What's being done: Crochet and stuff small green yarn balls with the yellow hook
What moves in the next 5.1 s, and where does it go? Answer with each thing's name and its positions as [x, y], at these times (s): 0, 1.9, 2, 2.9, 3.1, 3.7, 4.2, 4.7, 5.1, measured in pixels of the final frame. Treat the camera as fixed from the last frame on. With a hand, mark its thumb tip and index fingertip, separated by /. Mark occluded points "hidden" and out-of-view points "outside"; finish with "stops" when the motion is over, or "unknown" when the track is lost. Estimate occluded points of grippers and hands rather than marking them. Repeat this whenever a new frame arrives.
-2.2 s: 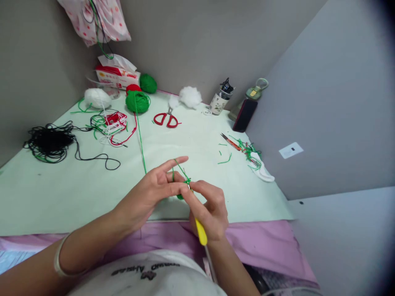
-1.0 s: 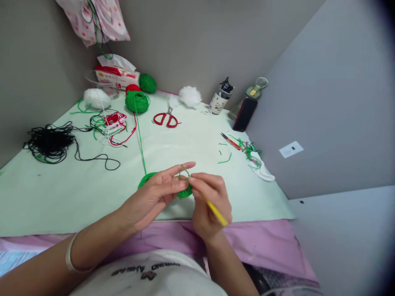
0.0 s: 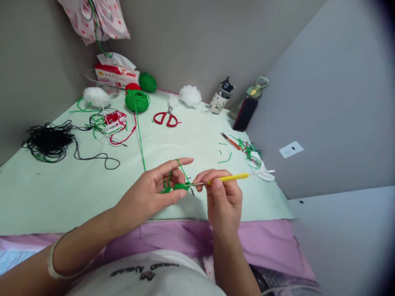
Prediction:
yellow crochet hook: [230, 178] [201, 169] [203, 170] [233, 201] [230, 195] [239, 189] [228, 190] [226, 181] [223, 178]
small green crocheted ball: [181, 188] [164, 169] [164, 169] [191, 198] [193, 196] [186, 193] [193, 194] [198, 197] [195, 188]
left hand: [189, 191]/[192, 162] [178, 156]/[170, 156] [176, 158]/[168, 160] [203, 195]/[201, 163] [201, 193]/[199, 160] [197, 187]/[197, 160] [202, 196]/[201, 165] [201, 200]/[199, 160] [197, 193]/[195, 151]

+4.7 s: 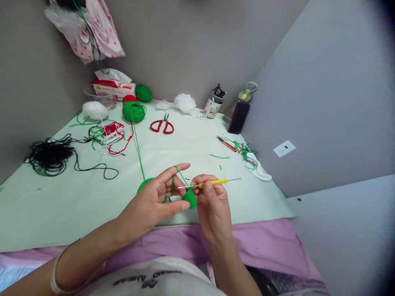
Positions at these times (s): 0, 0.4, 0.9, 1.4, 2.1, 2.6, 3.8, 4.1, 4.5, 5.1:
yellow crochet hook: [213, 183] [211, 180] [220, 179] [241, 176] [246, 172] [239, 125] hidden hidden hidden hidden
small green crocheted ball: [189, 199] [186, 191] [192, 188] [218, 189] [236, 186] [204, 157] [197, 135] [197, 146] [205, 141] [205, 138]
left hand: [192, 201]/[190, 165] [188, 195]/[185, 157] [200, 185]/[198, 166] [220, 186]/[215, 162] [247, 179]/[227, 177] [218, 148]/[211, 156] [202, 124]/[197, 131] [191, 126]/[182, 132] [174, 156]/[172, 160] [209, 135]/[204, 136]
right hand: [205, 179]/[197, 183] [206, 175]/[197, 180] [210, 174]/[202, 174] [250, 172]/[234, 174] [254, 159]/[243, 157] [240, 113]/[230, 120] [194, 129]/[191, 127] [192, 142]/[191, 138] [203, 140]/[202, 138] [208, 143]/[203, 126]

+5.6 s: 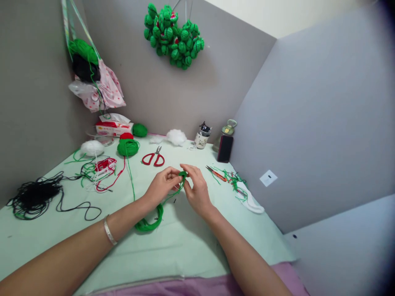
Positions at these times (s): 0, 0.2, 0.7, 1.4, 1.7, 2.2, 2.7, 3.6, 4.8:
small green crocheted ball: [183, 175] [180, 172] [174, 179] [175, 178] [174, 178] [198, 164] [174, 182] [173, 194] [173, 194]
loose coil of green yarn: [149, 219] [149, 219] [149, 219] [149, 219] [149, 219] [148, 187] [118, 173] stops
small wad of white stuffing: [157, 139] [157, 139] [157, 139] [157, 139] [157, 139] [157, 139] [157, 139] [164, 137] [158, 122]
left hand: [185, 176]/[182, 176] [178, 175]/[179, 171] [176, 176]/[174, 172] [173, 181]/[172, 178] [172, 180]/[173, 179] [148, 186]/[153, 185] [168, 183]/[174, 177] [164, 137]/[164, 135] [164, 122]/[163, 120]
right hand: [186, 180]/[178, 166] [182, 174]/[175, 169] [186, 171]/[185, 180] [175, 185]/[178, 193] [175, 183]/[176, 189] [202, 161]/[198, 171] [174, 180]/[174, 190] [174, 139]/[175, 129] [194, 132]/[199, 128]

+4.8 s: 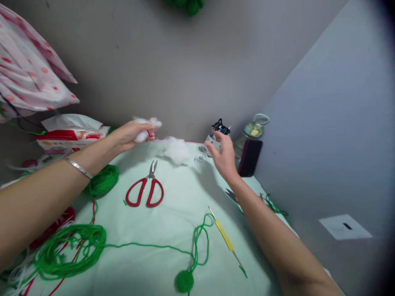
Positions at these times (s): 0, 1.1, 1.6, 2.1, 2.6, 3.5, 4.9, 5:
small green crocheted ball: [184, 281] [184, 281] [184, 281] [184, 281] [184, 281] [182, 284] [172, 288] [179, 275]
small wad of white stuffing: [146, 129] [166, 138] [165, 140] [166, 146] [143, 129] outside outside outside
left hand: [156, 127]/[154, 125] [173, 141]/[169, 138] [173, 132]/[172, 134] [168, 134]/[169, 133] [159, 110]/[151, 119] outside outside outside
right hand: [208, 142]/[213, 133] [218, 154]/[226, 138] [170, 152]/[173, 147] [170, 151]/[174, 149] [175, 142]/[178, 129] [195, 295]/outside outside outside

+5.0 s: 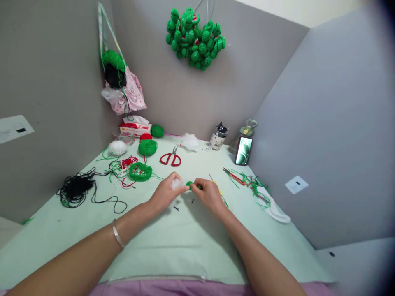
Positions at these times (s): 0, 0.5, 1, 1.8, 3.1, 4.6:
small green crocheted ball: [189, 185] [183, 186] [173, 203] [189, 177] [187, 180] [186, 182]
small wad of white stuffing: [177, 184] [176, 185] [180, 186] [186, 189] [184, 196] [184, 195]
right hand: [190, 186]/[194, 193] [186, 190]/[186, 195] [176, 197]/[185, 206] [190, 182]/[191, 188] [190, 184]/[187, 189] [189, 186]/[190, 190]

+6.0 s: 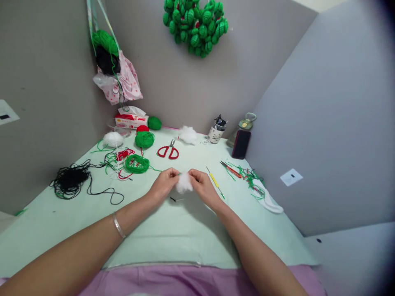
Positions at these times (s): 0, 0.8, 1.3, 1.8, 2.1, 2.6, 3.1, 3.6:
small wad of white stuffing: [184, 183] [182, 188] [184, 184] [180, 186] [181, 185] [176, 185] [176, 186] [179, 187]
left hand: [183, 172]/[184, 169] [186, 178]/[178, 177] [185, 174]/[181, 176] [183, 171]/[182, 166] [184, 175]/[179, 174] [178, 167]/[177, 164] [183, 174]/[177, 174] [184, 176]/[175, 176]
right hand: [186, 177]/[189, 185] [186, 183]/[187, 184] [187, 177]/[192, 181] [184, 181]/[186, 186] [185, 179]/[188, 183] [180, 182]/[180, 184] [190, 173]/[195, 183] [184, 181]/[185, 186]

